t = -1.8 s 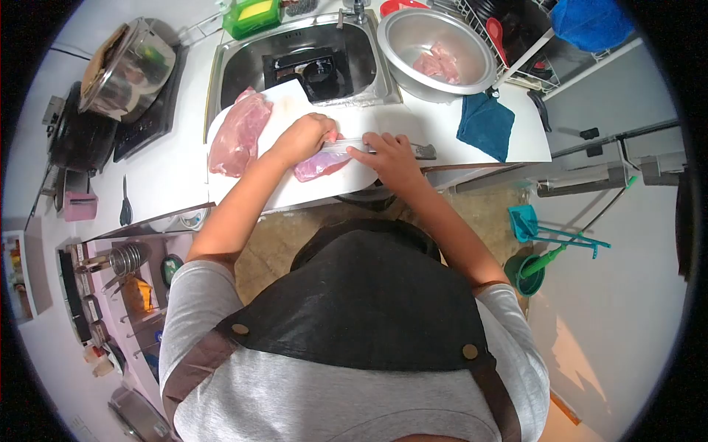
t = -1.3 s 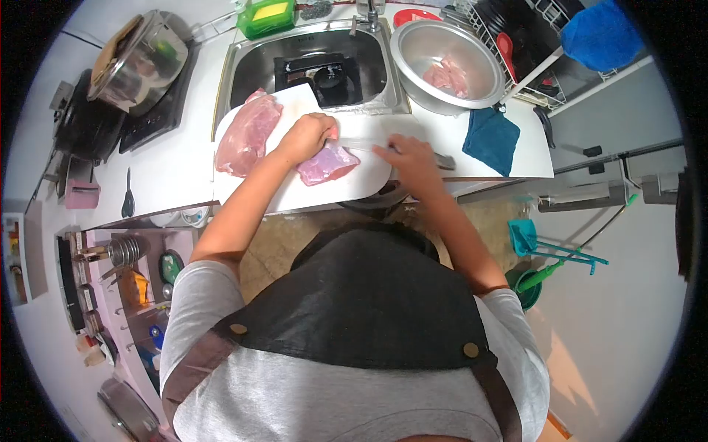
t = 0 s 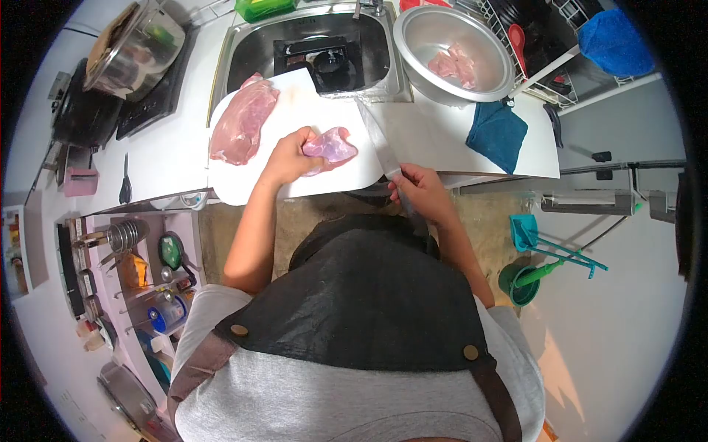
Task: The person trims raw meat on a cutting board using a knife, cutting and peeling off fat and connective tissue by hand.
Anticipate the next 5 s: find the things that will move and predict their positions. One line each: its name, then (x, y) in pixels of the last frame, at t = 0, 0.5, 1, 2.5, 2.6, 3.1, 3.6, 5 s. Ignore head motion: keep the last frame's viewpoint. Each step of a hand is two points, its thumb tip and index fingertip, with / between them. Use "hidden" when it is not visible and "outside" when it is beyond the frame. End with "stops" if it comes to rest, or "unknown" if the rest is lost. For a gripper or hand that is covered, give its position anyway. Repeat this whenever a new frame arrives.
small piece of raw meat: (330, 147) (302, 149) (306, 132) (312, 141) (311, 141) stops
kitchen knife: (391, 166) (382, 181) (338, 167) (329, 135) (296, 103) stops
left hand: (324, 164)/(317, 148) (301, 137)/(319, 131) (317, 154)/(308, 143) (301, 127)/(298, 126) (295, 125)/(295, 126) (311, 136)/(291, 120) (314, 143)/(288, 121) (302, 126)/(293, 122)
right hand: (395, 178)/(386, 173) (395, 185)/(388, 183) (372, 175)/(364, 157) (349, 133)/(353, 119) (331, 127)/(328, 112) (302, 108)/(299, 109) (305, 124)/(301, 119) (318, 174)/(314, 173)

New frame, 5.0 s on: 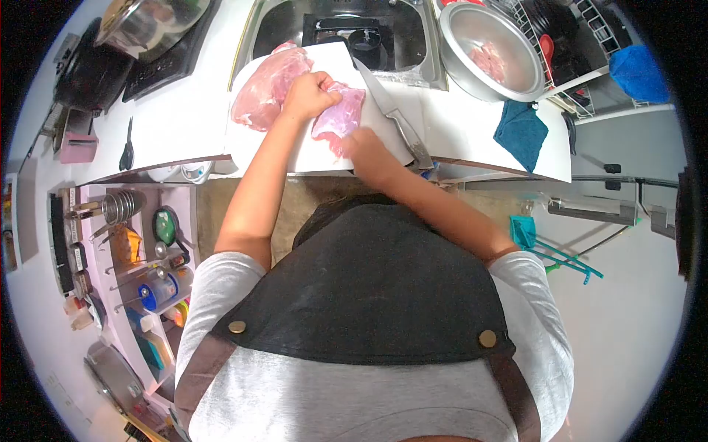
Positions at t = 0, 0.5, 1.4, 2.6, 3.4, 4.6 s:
small piece of raw meat: (338, 115) (332, 120) (337, 104) (336, 105) (335, 87) (337, 97)
kitchen knife: (392, 112) (392, 112) (391, 114) (402, 132) (424, 146) (407, 172)
left hand: (337, 98)/(327, 94) (346, 96)/(328, 91) (319, 73)/(317, 70) (328, 125)/(327, 117) (327, 80)/(334, 69) (370, 116)/(366, 114)
right hand: (352, 149)/(348, 147) (336, 121)/(338, 118) (393, 133)/(401, 112) (405, 146)/(405, 129) (424, 163)/(423, 145) (410, 190)/(413, 156)

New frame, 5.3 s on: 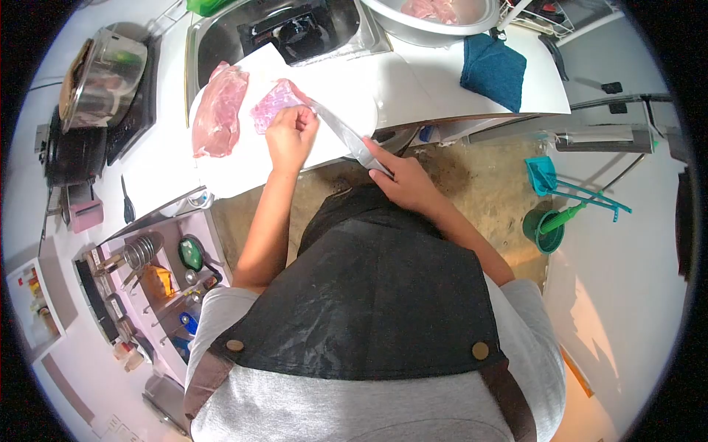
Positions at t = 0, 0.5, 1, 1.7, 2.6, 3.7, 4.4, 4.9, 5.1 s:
small piece of raw meat: (278, 104) (277, 105) (278, 104) (277, 101) (278, 102) (292, 104) (287, 100) (293, 110) (290, 110)
kitchen knife: (363, 154) (356, 157) (355, 146) (358, 149) (355, 151) (355, 132) (353, 143) (359, 138) (372, 132)
left hand: (309, 116)/(307, 116) (308, 112)/(304, 113) (307, 115)/(303, 115) (308, 110)/(303, 113) (308, 114)/(305, 114) (285, 107)/(283, 100) (304, 112)/(300, 102) (295, 97)/(295, 95) (296, 92)/(294, 91)
right hand: (373, 173)/(366, 135) (367, 177)/(360, 141) (369, 169)/(359, 134) (368, 170)/(363, 134) (363, 171)/(358, 138) (366, 155)/(358, 120) (368, 162)/(360, 132) (374, 158)/(366, 128) (392, 159)/(377, 130)

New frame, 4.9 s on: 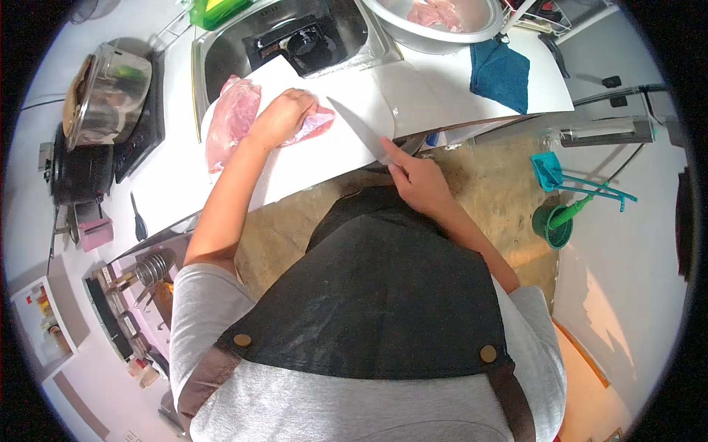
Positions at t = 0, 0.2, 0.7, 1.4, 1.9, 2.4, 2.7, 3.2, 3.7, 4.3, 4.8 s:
small piece of raw meat: (310, 123) (307, 122) (299, 127) (293, 115) (302, 126) (293, 121) (291, 126) (291, 128) (289, 129) (294, 115) (294, 115)
kitchen knife: (378, 148) (390, 142) (356, 110) (386, 96) (399, 110) (387, 119) (357, 109) (356, 99) (331, 97) (381, 83) (397, 95)
left hand: (311, 109)/(311, 107) (312, 104)/(310, 103) (306, 101)/(313, 101) (287, 80)/(288, 79) (308, 116)/(310, 110) (298, 106)/(299, 101) (307, 106)/(309, 102) (304, 109)/(305, 105) (307, 112)/(311, 105) (286, 19)/(291, 11) (278, 87)/(272, 85)
right hand: (393, 167)/(384, 137) (411, 167)/(395, 139) (369, 125)/(343, 117) (413, 107)/(387, 96) (427, 123)/(403, 112) (412, 134)/(385, 124) (385, 123)/(357, 114) (374, 109)/(348, 102) (355, 109)/(332, 101) (407, 107)/(390, 87) (418, 123)/(408, 101)

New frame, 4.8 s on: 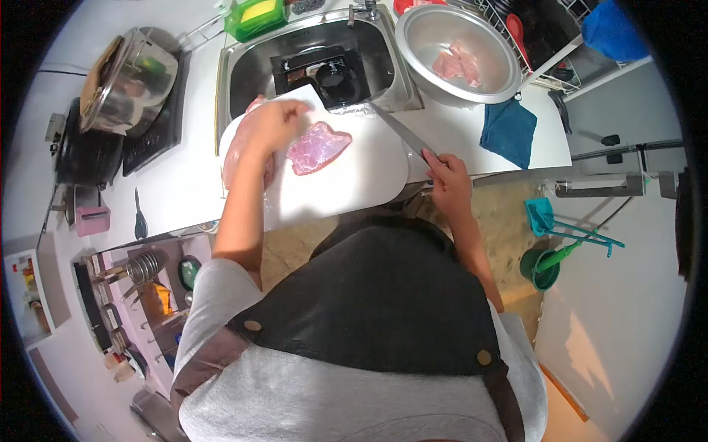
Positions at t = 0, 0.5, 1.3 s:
kitchen knife: (416, 144) (422, 164) (412, 178)
left hand: (307, 118)/(300, 115) (329, 144)/(326, 137) (334, 146)/(313, 139)
right hand: (430, 172)/(425, 151) (435, 189)/(429, 167) (425, 204)/(420, 182)

